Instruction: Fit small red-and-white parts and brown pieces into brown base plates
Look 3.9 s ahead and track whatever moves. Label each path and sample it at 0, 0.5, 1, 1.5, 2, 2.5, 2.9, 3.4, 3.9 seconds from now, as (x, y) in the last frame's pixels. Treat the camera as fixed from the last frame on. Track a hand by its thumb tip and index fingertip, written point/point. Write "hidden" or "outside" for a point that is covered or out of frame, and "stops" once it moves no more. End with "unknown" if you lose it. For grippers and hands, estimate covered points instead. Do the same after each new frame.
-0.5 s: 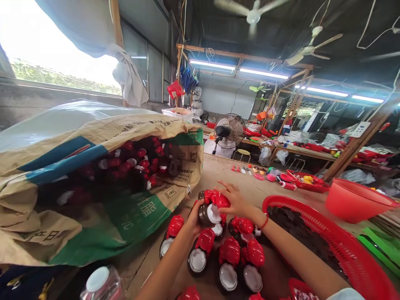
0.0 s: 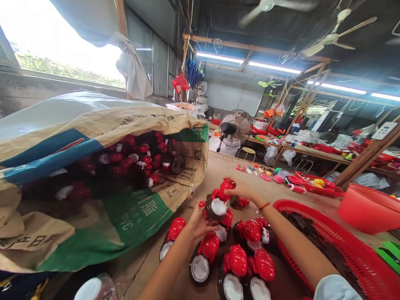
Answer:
red toy on brown base: (216, 208) (199, 214) (196, 217) (199, 214) (202, 210) stops
red toy on brown base: (227, 188) (217, 202) (219, 199) stops
red toy on brown base: (240, 201) (240, 201) (240, 201) (240, 201) (236, 197) (238, 201) (238, 191) (254, 265) (265, 270)
left hand: (198, 200)/(213, 206) (211, 229)/(211, 227) (204, 237)/(208, 227) (206, 238)/(210, 226) (204, 235)/(210, 226) (207, 231)/(214, 220) (211, 204)/(224, 207) (246, 270)/(232, 232) (251, 264)/(243, 247)
right hand: (226, 191)/(223, 178) (217, 194)/(218, 189) (195, 220)/(190, 206) (200, 205)/(198, 196) (231, 189)/(233, 187) (238, 195)/(240, 194) (249, 206)/(242, 196) (260, 285)/(259, 249) (271, 266)/(259, 228)

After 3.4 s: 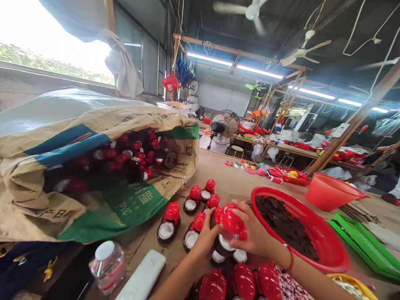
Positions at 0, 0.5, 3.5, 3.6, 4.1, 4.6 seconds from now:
red toy on brown base: (230, 225) (238, 230) (224, 191) stops
red toy on brown base: hidden hidden (252, 217) (255, 211) (243, 247) (258, 259)
left hand: (223, 226)/(216, 207) (228, 224)/(224, 218) (207, 268)/(213, 262) (210, 261)/(216, 256) (230, 245)/(237, 243) (241, 262)/(249, 269)
right hand: (233, 235)/(232, 211) (241, 224)/(235, 202) (257, 217)/(247, 206) (258, 212)/(249, 199) (237, 257)/(241, 217) (268, 263)/(265, 219)

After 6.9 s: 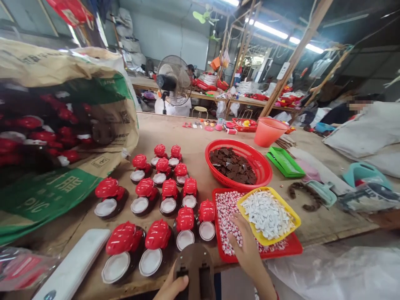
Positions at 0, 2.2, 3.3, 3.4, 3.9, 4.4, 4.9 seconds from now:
red toy on brown base: (139, 167) (139, 167) (139, 167) (139, 167) (142, 175) (142, 175) (135, 176)
red toy on brown base: (194, 271) (191, 155) (188, 161) stops
red toy on brown base: (181, 173) (181, 173) (181, 173) (181, 173) (179, 179) (177, 178) (168, 177)
right hand: (226, 236)/(224, 222) (188, 161)/(191, 162) unknown

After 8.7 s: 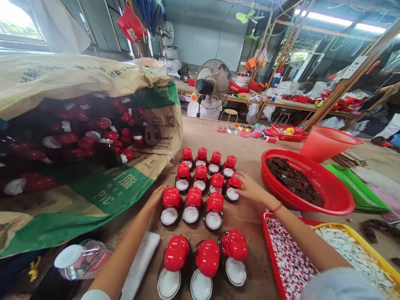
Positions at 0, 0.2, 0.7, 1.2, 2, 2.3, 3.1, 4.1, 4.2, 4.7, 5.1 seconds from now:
red toy on brown base: (234, 256) (236, 257) (235, 218) stops
red toy on brown base: (205, 268) (205, 268) (205, 268) (205, 263) (231, 264) (227, 257) stops
red toy on brown base: (174, 264) (174, 264) (174, 264) (177, 257) (202, 265) (199, 257) stops
left hand: (167, 184)/(170, 184) (165, 186)/(167, 185) (165, 193)/(166, 192) (170, 250)/(174, 238) outside/(208, 289) unknown
right hand: (237, 194)/(231, 179) (244, 263)/(224, 236) (241, 217)/(231, 207) (211, 285)/(207, 246) outside/(229, 288) (251, 296)/(236, 274) (245, 243)/(229, 232) (207, 191)/(200, 190) (207, 189)/(201, 188) (208, 188)/(202, 187) (240, 192)/(234, 195)

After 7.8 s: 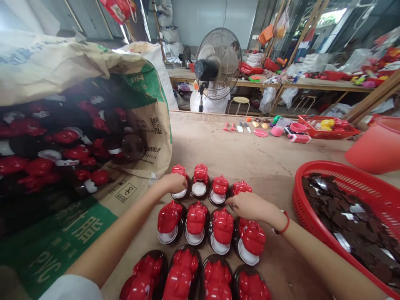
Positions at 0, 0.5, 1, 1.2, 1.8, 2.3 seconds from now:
left hand: (186, 188)/(189, 191) (178, 200)/(174, 200) unknown

